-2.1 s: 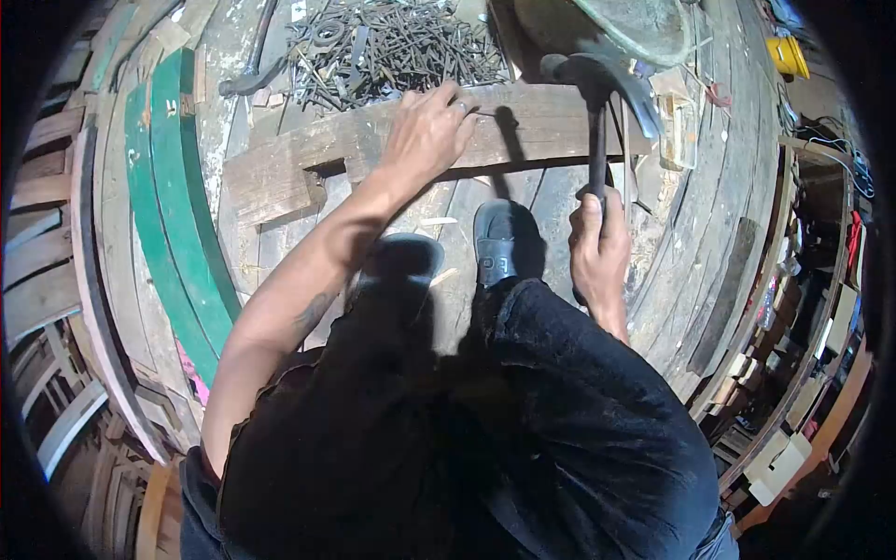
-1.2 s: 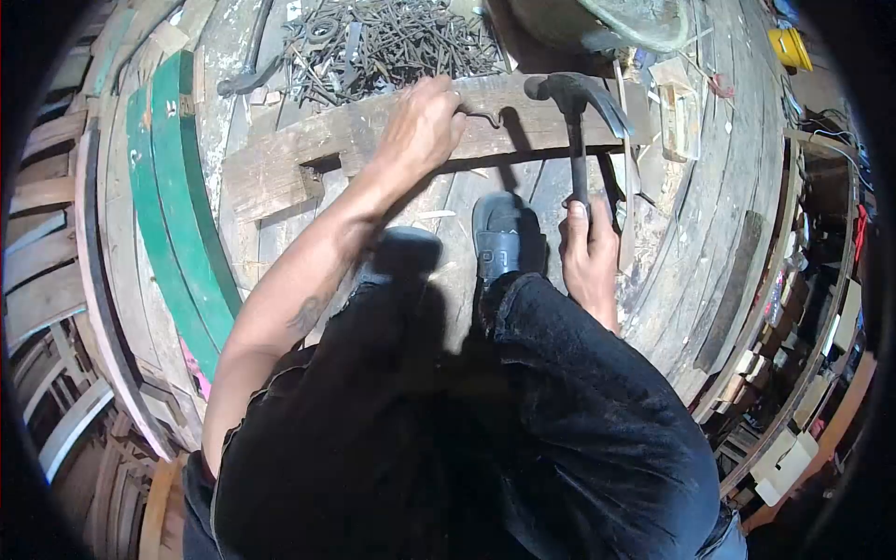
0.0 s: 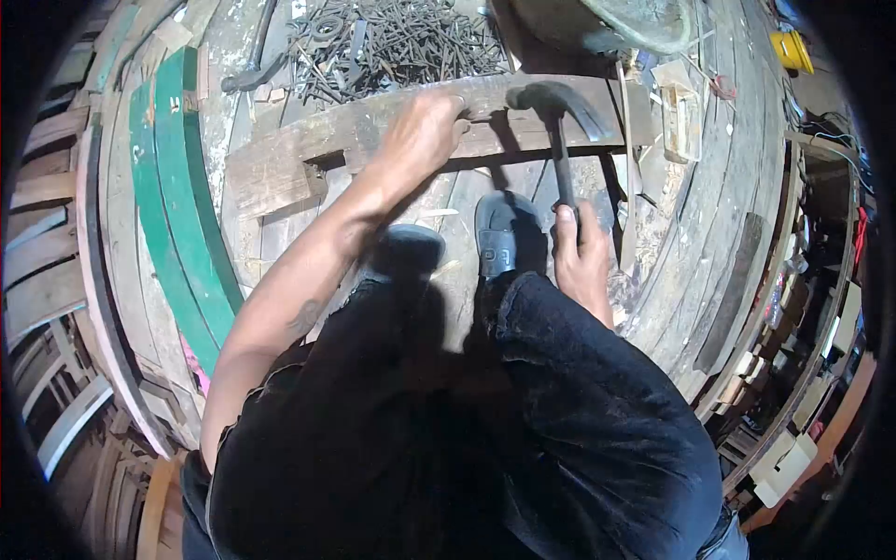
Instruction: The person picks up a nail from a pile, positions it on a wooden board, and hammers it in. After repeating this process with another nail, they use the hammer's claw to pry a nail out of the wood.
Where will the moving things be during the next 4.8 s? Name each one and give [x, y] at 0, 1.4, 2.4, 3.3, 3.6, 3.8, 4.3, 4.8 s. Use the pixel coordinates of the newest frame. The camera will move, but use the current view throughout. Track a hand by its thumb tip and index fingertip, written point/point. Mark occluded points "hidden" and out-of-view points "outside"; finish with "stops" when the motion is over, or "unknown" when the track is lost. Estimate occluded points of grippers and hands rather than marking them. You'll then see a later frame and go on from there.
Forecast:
claw hammer: [557, 146] [580, 138] [532, 144] [608, 122] [562, 133] [622, 120] [561, 122] [565, 124]
right hand: [563, 207]/[559, 208] [578, 202]/[573, 198] [548, 198]/[552, 197] [589, 191]/[584, 186] [568, 194]/[571, 192] [608, 190]/[599, 189] [573, 186]/[573, 184] [580, 187]/[579, 183]

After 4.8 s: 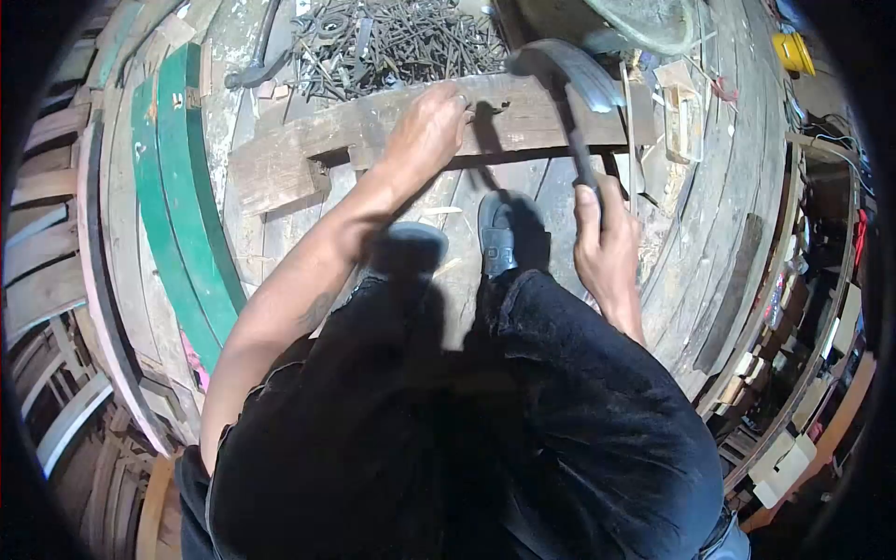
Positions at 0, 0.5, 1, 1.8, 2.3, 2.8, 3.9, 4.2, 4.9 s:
claw hammer: [570, 123] [545, 141] [540, 143] [639, 115] [604, 124] [641, 119] [640, 119] [545, 132] [582, 119]
right hand: [585, 186]/[583, 182] [559, 194]/[564, 194] [556, 194]/[562, 192] [608, 186]/[604, 176] [583, 195]/[587, 182] [609, 188]/[600, 184] [594, 185]/[593, 181] [556, 186]/[562, 193] [584, 175]/[587, 179]

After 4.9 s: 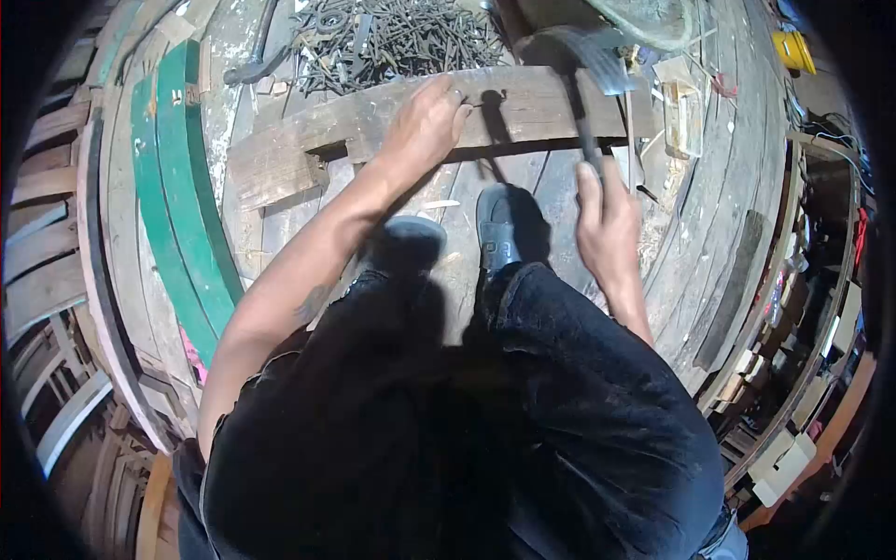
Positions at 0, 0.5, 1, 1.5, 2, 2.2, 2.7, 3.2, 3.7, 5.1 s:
claw hammer: [580, 112] [538, 140] [532, 139] [530, 140] [551, 120] [524, 134] [589, 156] [583, 167] [569, 169] [543, 166]
right hand: [582, 168]/[585, 172] [544, 187]/[554, 190] [543, 189]/[553, 193] [543, 182]/[556, 186] [555, 174]/[564, 181] [537, 180]/[543, 188] [581, 191]/[560, 212] [579, 197]/[555, 216] [561, 205]/[544, 222] [541, 199]/[524, 213]

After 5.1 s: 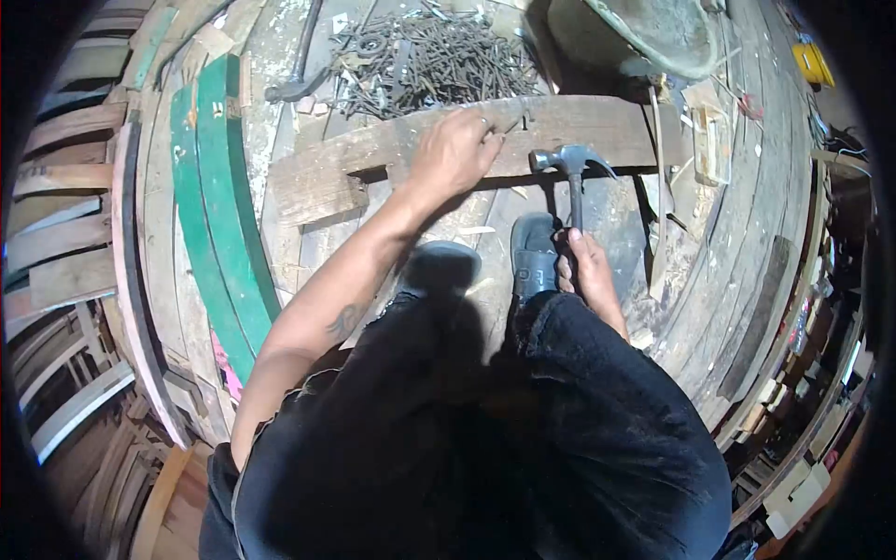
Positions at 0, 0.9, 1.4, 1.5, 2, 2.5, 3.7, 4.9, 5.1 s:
claw hammer: [575, 196] [578, 197] [618, 159] [628, 155] [624, 157] [592, 164] [595, 177] [578, 197] [571, 192]
left hand: [498, 139]/[490, 130] [499, 142]/[491, 131] [501, 132]/[499, 121] [500, 130]/[502, 120] [502, 133]/[499, 122] [500, 137]/[496, 126] [501, 132]/[498, 119] [549, 160]/[546, 159] [556, 186]/[564, 178]
right hand: [573, 229]/[557, 242] [569, 234]/[558, 250] [609, 216]/[596, 240] [619, 212]/[604, 235] [617, 211]/[604, 236] [592, 208]/[583, 229] [587, 225]/[586, 227] [577, 229]/[580, 225] [591, 222]/[610, 202]

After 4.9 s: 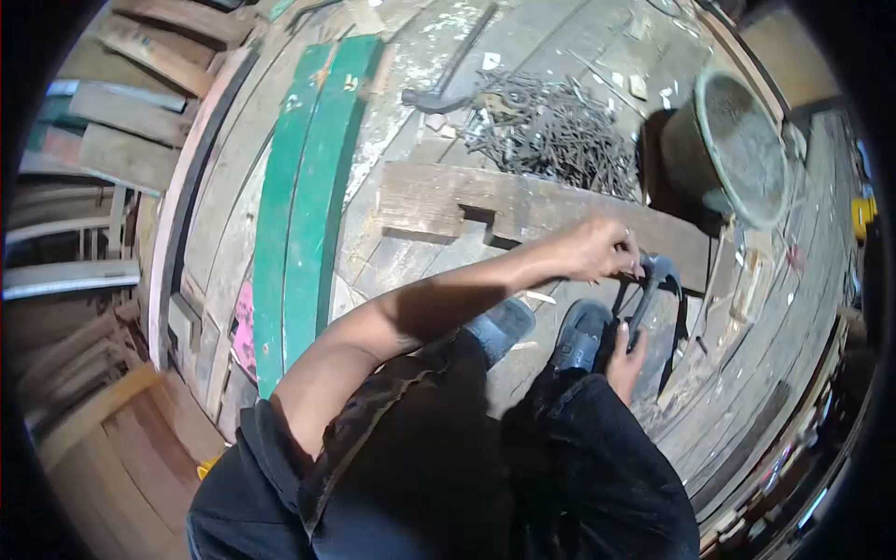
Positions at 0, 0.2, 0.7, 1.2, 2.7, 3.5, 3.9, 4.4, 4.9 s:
claw hammer: [644, 301] [646, 296] [653, 297] [672, 306] [672, 306] [672, 306] [672, 306] [661, 306] [653, 306]
long curved nail: hidden hidden hidden hidden hidden [501, 122] [620, 259] [611, 246] [620, 233]
left hand: [633, 264]/[629, 262] [630, 287]/[637, 282] [511, 133]/[511, 129] [467, 137]/[464, 127] [467, 135]/[464, 128] [497, 116]/[497, 114] [621, 232]/[616, 235] [592, 226]/[602, 212] [600, 224]/[600, 211]
right hand: [624, 325]/[625, 323] [640, 324]/[659, 312] [656, 306]/[650, 301] [665, 311]/[666, 299] unknown

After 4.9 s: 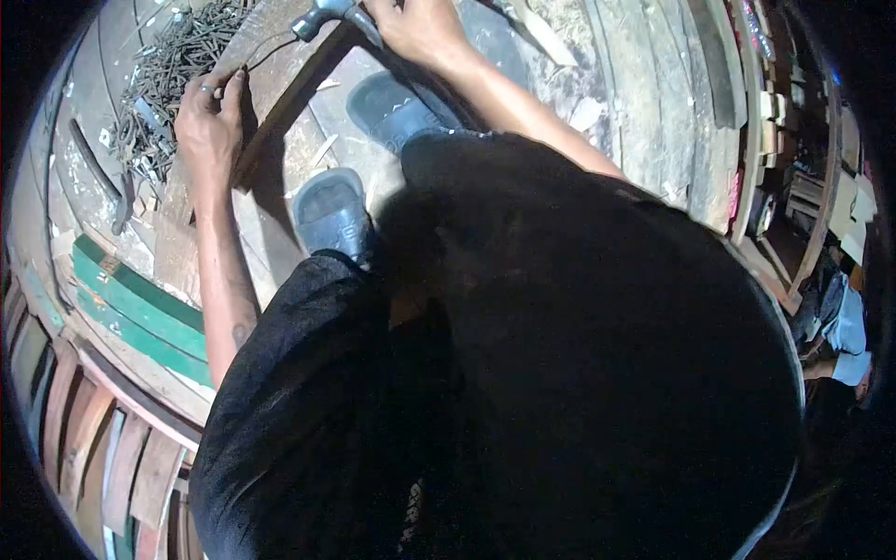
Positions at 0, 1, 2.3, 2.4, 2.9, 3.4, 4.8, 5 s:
claw hammer: [367, 28] outside outside outside [267, 8] [285, 8] [288, 17] [289, 46]
long curved nail: [269, 45] [242, 53] [243, 52] [240, 51] [241, 60] [244, 64] [245, 58] [237, 62]
left hand: [241, 75]/[232, 68] [230, 84]/[223, 79] [229, 86]/[220, 75] [227, 86]/[219, 75] [231, 87]/[222, 79] stops
right hand: outside [345, 2]/outside outside/[334, 2] [327, 2]/[336, 9] [330, 37]/[348, 38] [346, 40]/[360, 48] [343, 43]/[356, 54] [340, 57]/[360, 60]

